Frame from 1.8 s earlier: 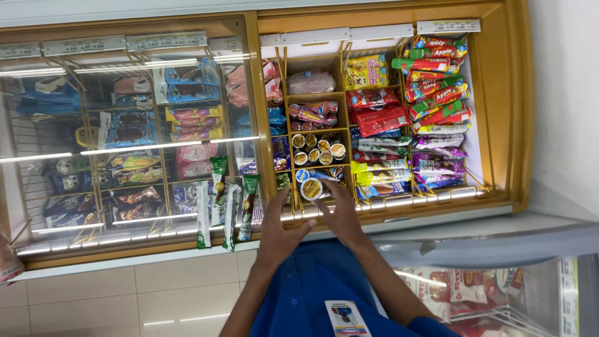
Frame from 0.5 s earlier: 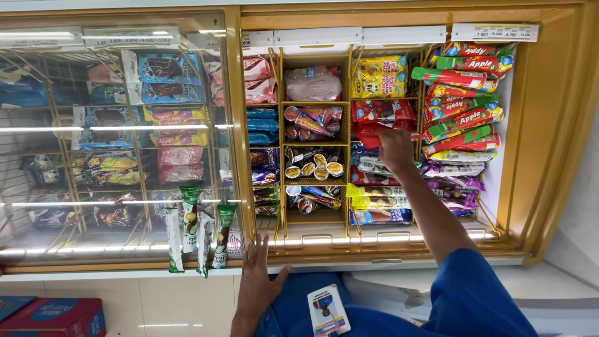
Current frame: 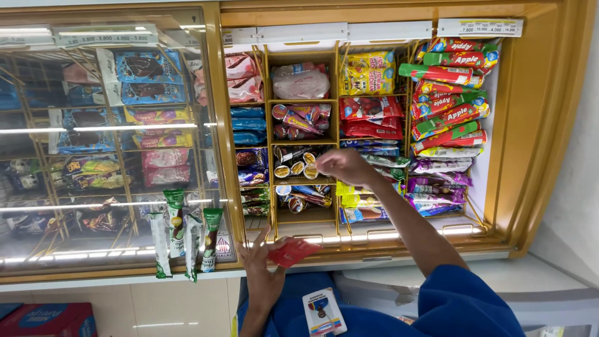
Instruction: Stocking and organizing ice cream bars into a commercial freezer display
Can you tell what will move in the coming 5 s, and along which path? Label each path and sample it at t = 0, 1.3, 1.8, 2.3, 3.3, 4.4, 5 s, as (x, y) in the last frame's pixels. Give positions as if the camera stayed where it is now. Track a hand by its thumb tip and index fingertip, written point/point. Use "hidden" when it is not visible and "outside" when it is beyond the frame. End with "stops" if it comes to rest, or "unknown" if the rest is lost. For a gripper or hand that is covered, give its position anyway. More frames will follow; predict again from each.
red Spider-Man ice cream packet: (293, 252) (254, 251) (255, 247) (263, 253) (259, 250) (269, 237) (231, 246)
red Spider-Man ice cream packet: (373, 128) (369, 130) (310, 247) (280, 166) stops
red Spider-Man ice cream packet: hidden hidden (377, 120) (368, 116) (365, 119) (311, 222) (285, 248)
red Spider-Man ice cream packet: hidden hidden hidden hidden hidden (376, 120) (363, 116)
left hand: (290, 256)/(284, 246) (267, 257)/(261, 243) (289, 251)/(272, 233) (290, 255)/(280, 239) (286, 250)/(275, 235) (315, 242)/(297, 221) (272, 242)/(254, 234)
right hand: (320, 170)/(318, 163) (369, 143)/(371, 137) (324, 246)/(318, 242) (365, 127)/(357, 111) (359, 126)/(389, 105) (332, 240)/(328, 213) (380, 124)/(369, 117)

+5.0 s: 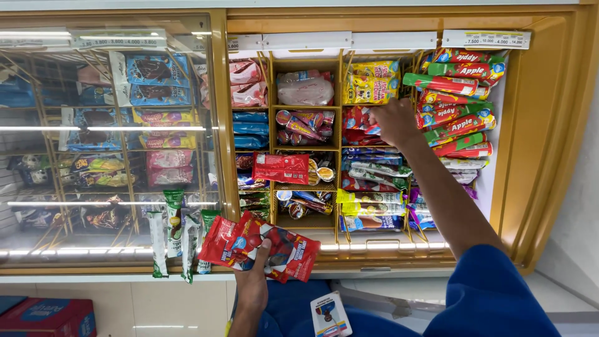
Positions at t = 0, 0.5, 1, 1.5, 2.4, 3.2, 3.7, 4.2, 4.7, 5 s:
red Spider-Man ice cream packet: (225, 245) (218, 244) (219, 240) (221, 240) (222, 236) (253, 239) (234, 243) (237, 238) (277, 217) (314, 203)
red Spider-Man ice cream packet: (276, 248) (271, 245) (269, 241) (272, 243) (273, 242) (329, 184) (369, 119) stops
red Spider-Man ice cream packet: (363, 120) (377, 96) (371, 117) (371, 120) (358, 131) stops
left hand: (266, 242)/(250, 234) (262, 241)/(244, 232) (264, 238)/(248, 230) (266, 239)/(248, 233) (266, 236)/(251, 224) (271, 234)/(266, 222) (250, 236)/(239, 231) (252, 232)/(245, 229) (272, 215)/(266, 210) (274, 222)/(277, 214)
right hand: (381, 129)/(370, 122) (366, 117)/(381, 100) (396, 115)/(391, 111) (354, 140)/(359, 119) (342, 141)/(364, 122) (341, 187)/(351, 179) (376, 117)/(405, 114) (354, 119)/(382, 106) (313, 197)/(312, 183) (344, 196)/(345, 189)

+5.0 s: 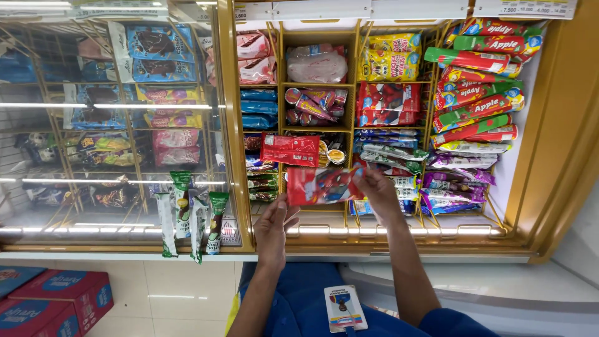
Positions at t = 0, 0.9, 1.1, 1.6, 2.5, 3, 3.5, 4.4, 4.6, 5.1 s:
red Spider-Man ice cream packet: (325, 184) (385, 116) (386, 117) (385, 112) (387, 119) (385, 110) (384, 111) (384, 111) (386, 110) (390, 112)
left hand: (283, 203)/(286, 195) (259, 223)/(259, 212) (260, 222)/(260, 211) (258, 226)/(257, 215) (201, 244)/(199, 235) (192, 262)/(190, 254) (208, 252)/(203, 242) (207, 263)/(186, 252) (213, 260)/(192, 250) (210, 248)/(188, 236)
right hand: (357, 179)/(357, 171) (381, 102)/(412, 88) (360, 113)/(404, 104) (359, 106)/(406, 101) (372, 140)/(388, 132) (363, 114)/(394, 95) (361, 119)/(389, 106) (361, 112)/(394, 94) (363, 112)/(397, 96) (365, 140)/(393, 127)

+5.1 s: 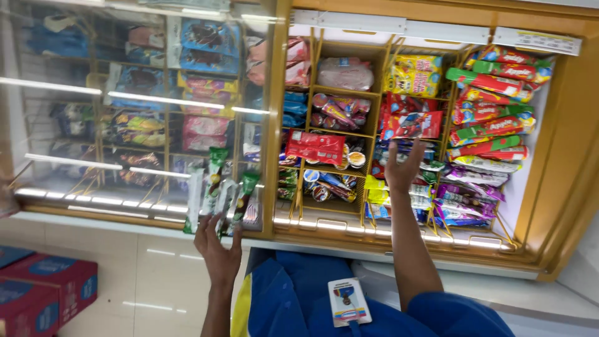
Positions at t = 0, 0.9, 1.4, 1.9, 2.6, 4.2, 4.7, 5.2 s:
red Spider-Man ice cream packet: (315, 148) (315, 148) (315, 148) (315, 148) (339, 175) hidden hidden (213, 322)
white and green ice cream bar: (194, 200) (185, 185) (176, 187) (181, 183) (181, 182) hidden hidden (171, 197)
green and white ice cream bar: (214, 180) (198, 172) (191, 177) (196, 174) (197, 174) hidden hidden (192, 175)
green and white ice cream bar: (226, 204) (213, 199) hidden hidden hidden (252, 217) (223, 242) (198, 334)
green and white ice cream bar: (243, 199) (232, 185) (212, 189) (213, 189) (211, 193) hidden hidden (205, 193)
left hand: (239, 229)/(221, 215) (221, 216)/(204, 200) (205, 217)/(192, 202) (211, 223)/(179, 196) (217, 218)/(173, 195) unknown
right hand: (393, 145)/(418, 137) (294, 263)/(301, 248) (313, 297)/(323, 284) (329, 189)/(333, 179) (347, 180)/(354, 177) (265, 223)/(268, 218) (218, 240)/(222, 240) (191, 328)/(190, 326)

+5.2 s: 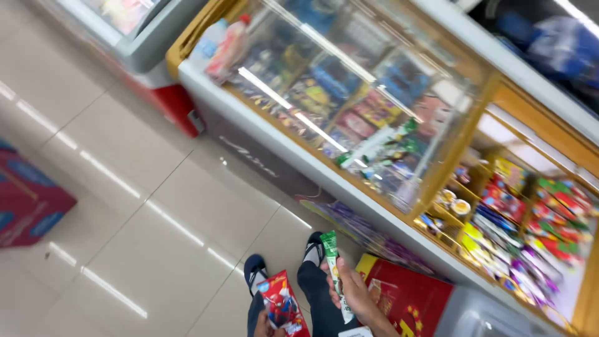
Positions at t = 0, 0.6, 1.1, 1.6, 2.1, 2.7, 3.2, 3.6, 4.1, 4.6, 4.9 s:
red Spider-Man ice cream packet: (503, 201) (503, 201) (503, 201) (488, 173) (505, 163) (486, 195) (443, 190) (444, 191) (443, 189) (439, 188) (463, 178)
red Spider-Man ice cream packet: (283, 304) (421, 258) (423, 196) (415, 156) (397, 147) (403, 144) stops
red Spider-Man ice cream packet: hidden hidden hidden hidden (512, 150) (512, 150) (502, 160) (502, 157) (501, 161) (491, 166) (506, 157)
green and white ice cream bar: (336, 274) (439, 274) (426, 180) (422, 145) (411, 157) stops
left hand: (284, 326)/(275, 310) (437, 293)/(435, 284) (436, 200)/(422, 199) (437, 167)/(421, 160) (416, 171)/(403, 153) (467, 177)/(443, 144) (456, 184)/(435, 180) (454, 187)/(432, 179) (449, 191)/(429, 184) (442, 191)/(419, 181) (460, 178)/(444, 176)
right hand: (340, 260)/(319, 267) (445, 272)/(432, 264) (499, 171)/(501, 161) (490, 169)/(480, 158) (516, 166)/(512, 161) (520, 185)/(507, 181) (487, 173)/(479, 156) (510, 159)/(505, 155) (523, 161)/(522, 166) (475, 156)/(500, 165) (505, 145)/(508, 156)

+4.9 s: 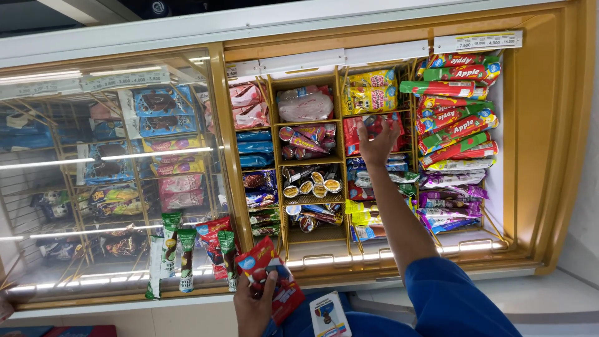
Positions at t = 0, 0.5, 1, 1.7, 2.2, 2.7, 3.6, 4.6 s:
red Spider-Man ice cream packet: (270, 280) (318, 251) (377, 147) stops
bunch of green and white ice cream bars: (399, 181) (399, 181) (399, 181) (399, 181) (399, 181) (389, 185) (334, 252) (272, 305)
yellow-wrapped ice cream bar: (362, 206) (362, 206) (362, 206) (362, 206) (362, 206) (362, 206) (362, 206) (385, 185)
left hand: (272, 275)/(263, 269) (308, 263)/(303, 240) (278, 278)/(272, 262) (272, 281)/(264, 265) (273, 285)/(265, 267) (282, 289)/(276, 269) (324, 295)/(314, 257) (274, 283)/(264, 276)
right hand: (360, 124)/(382, 120) (341, 228)/(335, 214) (403, 149)/(404, 146) (356, 145)/(397, 132) (358, 151)/(393, 139) (394, 208)/(397, 197) (340, 283)/(345, 261) (374, 201)/(389, 195)

